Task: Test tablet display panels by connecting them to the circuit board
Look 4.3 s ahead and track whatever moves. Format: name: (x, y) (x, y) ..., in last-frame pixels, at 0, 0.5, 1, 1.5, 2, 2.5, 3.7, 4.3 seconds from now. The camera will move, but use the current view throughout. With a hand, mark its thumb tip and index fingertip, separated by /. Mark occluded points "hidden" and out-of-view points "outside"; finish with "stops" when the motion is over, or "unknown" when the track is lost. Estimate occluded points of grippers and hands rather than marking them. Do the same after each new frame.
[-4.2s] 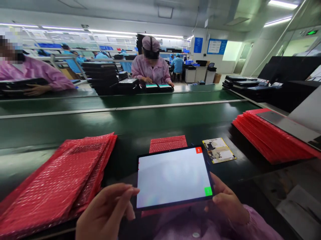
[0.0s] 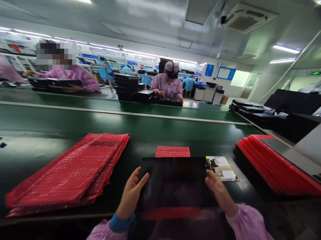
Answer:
tablet display panel: (174, 183) (181, 171) stops
orange flex ribbon cable: (205, 160) (205, 160) (184, 160) (187, 158) (189, 165) (184, 157) (190, 159) (223, 153)
blue plastic pry tool: (207, 173) (207, 173) (207, 173) (207, 173) (197, 177) (185, 181) (191, 181) (202, 169)
left hand: (150, 172)/(148, 167) (156, 179)/(157, 172) (175, 179)/(174, 170) (176, 176)/(175, 172) (178, 184)/(174, 169) (169, 169)/(168, 174) (176, 168)/(174, 170) (167, 170)/(167, 166)
right hand: (206, 176)/(201, 172) (189, 189)/(180, 178) (173, 206)/(171, 188) (184, 176)/(180, 175) (201, 163)/(196, 158) (182, 175)/(178, 176) (181, 174)/(177, 168) (206, 162)/(194, 156)

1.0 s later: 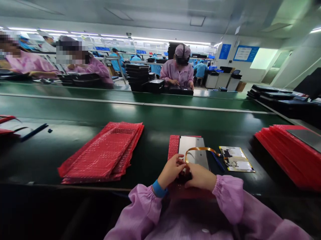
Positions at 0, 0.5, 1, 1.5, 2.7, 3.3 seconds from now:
orange flex ribbon cable: (197, 149) (199, 147) (201, 153) (196, 146) (202, 148) (238, 144)
blue plastic pry tool: (219, 163) (219, 163) (208, 165) (197, 168) (203, 168) (215, 158)
left hand: (187, 165)/(185, 157) (188, 163)/(187, 159) (190, 170)/(186, 156) (181, 156)/(180, 160) (189, 156)/(187, 158) (180, 157)/(179, 152)
right hand: (185, 188)/(183, 173) (196, 164)/(191, 162) (213, 153)/(208, 147) (194, 162)/(190, 163) (193, 161)/(189, 155) (218, 152)/(206, 145)

